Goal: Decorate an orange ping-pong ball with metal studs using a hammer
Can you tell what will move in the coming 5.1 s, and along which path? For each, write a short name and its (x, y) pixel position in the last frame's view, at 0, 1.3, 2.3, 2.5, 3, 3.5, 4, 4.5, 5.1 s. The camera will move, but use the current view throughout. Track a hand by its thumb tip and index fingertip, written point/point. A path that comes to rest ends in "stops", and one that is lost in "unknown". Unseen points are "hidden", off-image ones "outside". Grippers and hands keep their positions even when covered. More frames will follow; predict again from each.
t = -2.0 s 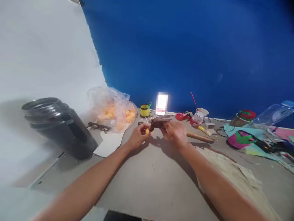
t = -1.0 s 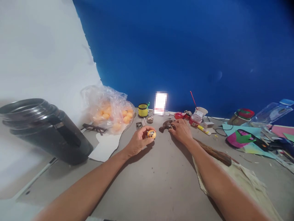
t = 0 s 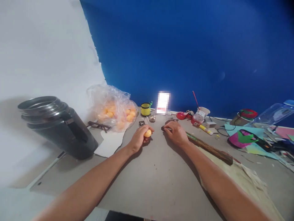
studded orange ping-pong ball: (147, 133) (153, 136) (151, 137) (150, 136) (151, 135) (150, 135) (150, 135) (150, 136) (149, 130)
left hand: (150, 127)/(152, 132) (159, 138)/(159, 130) (154, 142)/(157, 138) (153, 141)/(154, 139) (154, 139)/(154, 140) (154, 139)/(153, 139) (154, 140)/(156, 137) (152, 141)/(156, 138) (150, 125)/(152, 128)
right hand: (166, 128)/(164, 130) (154, 139)/(151, 137) (144, 120)/(142, 121) (143, 124)/(141, 121) (142, 124)/(141, 121) unknown

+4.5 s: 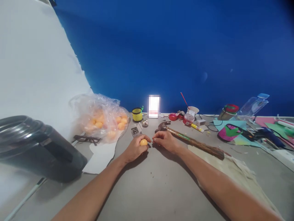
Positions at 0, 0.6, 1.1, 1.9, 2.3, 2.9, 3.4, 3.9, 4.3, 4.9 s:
claw hammer with wooden handle: (187, 139) (187, 139) (187, 139) (187, 139) (187, 139) (188, 139) (188, 138) (178, 134) (178, 132) (178, 130)
studded orange ping-pong ball: (144, 143) (142, 137) (144, 137) (146, 138) (146, 139) (145, 140) (146, 139) (146, 141) (147, 142) (147, 143)
left hand: (147, 149)/(150, 144) (143, 132)/(146, 134) (142, 133)/(147, 132) (145, 136)/(147, 135) (146, 138)/(148, 136) (146, 138)/(148, 135) (151, 142)/(148, 136) (153, 144)/(150, 140) (152, 147)/(152, 141) (152, 146)/(152, 142)
right hand: (154, 142)/(153, 143) (155, 145)/(153, 147) (155, 146)/(155, 148) (155, 146)/(155, 148) (156, 141)/(155, 144) (165, 129)/(165, 129) (168, 131)/(171, 129) (164, 133)/(165, 135) (165, 131)/(165, 131) (164, 129)/(165, 129)

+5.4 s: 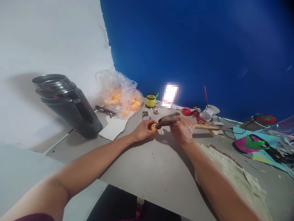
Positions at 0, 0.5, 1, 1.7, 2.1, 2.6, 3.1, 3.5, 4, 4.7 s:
claw hammer with wooden handle: (188, 125) (186, 122) (187, 122) (186, 122) (186, 126) (198, 131) (198, 133) stops
left hand: (157, 131)/(158, 128) (157, 131)/(158, 129) (158, 133)/(159, 127) (159, 131)/(160, 125) (159, 131)/(161, 125) (157, 125)/(158, 120) (155, 123)/(156, 122) (156, 123)/(156, 123) (157, 123)/(157, 123) (159, 128)/(158, 121)
right hand: (173, 119)/(173, 122) (175, 118)/(175, 120) (175, 119)/(175, 120) (176, 119)/(176, 121) (174, 120)/(175, 120) (178, 123)/(181, 123) (177, 124)/(179, 124) (160, 132)/(161, 132) (162, 130)/(161, 131) (164, 124)/(163, 128)

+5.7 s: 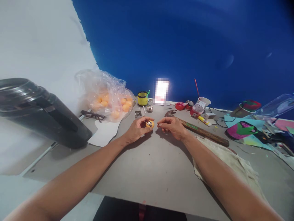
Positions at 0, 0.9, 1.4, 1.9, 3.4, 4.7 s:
left hand: (155, 129)/(154, 121) (157, 130)/(154, 123) (157, 131)/(155, 124) (157, 132)/(154, 125) (158, 134)/(153, 128) (158, 132)/(156, 125)
right hand: (158, 126)/(158, 125) (156, 127)/(156, 127) (155, 128)/(155, 127) (154, 128)/(155, 128) (156, 131)/(156, 131) (155, 125)/(158, 127)

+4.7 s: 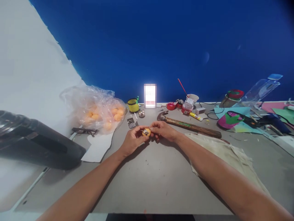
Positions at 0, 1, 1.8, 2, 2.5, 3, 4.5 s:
left hand: (151, 137)/(149, 130) (150, 137)/(151, 129) (149, 137)/(148, 129) (149, 136)/(146, 127) (148, 136)/(146, 126) (147, 139)/(149, 128) (145, 139)/(148, 126)
right hand: (147, 130)/(151, 131) (147, 137)/(152, 135) (148, 137)/(152, 136) (148, 136)/(149, 134) (145, 138)/(143, 132) (145, 139)/(144, 133) (144, 140)/(142, 135)

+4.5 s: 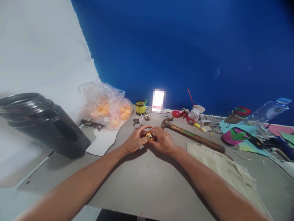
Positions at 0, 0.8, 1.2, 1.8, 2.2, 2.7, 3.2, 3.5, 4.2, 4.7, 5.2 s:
claw hammer with wooden handle: (191, 135) (191, 135) (191, 135) (191, 135) (190, 135) (187, 134) (183, 131) (183, 132) (175, 133) stops
studded orange ping-pong ball: (150, 136) (150, 137) (150, 137) (149, 134) (147, 133) (143, 132) stops
left hand: (150, 140)/(154, 129) (149, 140)/(153, 128) (149, 140)/(153, 128) (152, 131)/(154, 132) (149, 130)/(150, 132) (150, 137)/(149, 130) (150, 137)/(149, 129) (150, 136)/(148, 130) (149, 137)/(147, 135) (149, 137)/(147, 135) (148, 135)/(148, 131)
right hand: (147, 142)/(146, 136) (147, 142)/(147, 137) (147, 142)/(146, 136) (150, 137)/(149, 128) (170, 127)/(172, 126) (169, 127)/(170, 123) (164, 127)/(166, 125) (165, 125)/(167, 123) (158, 128)/(160, 127) stops

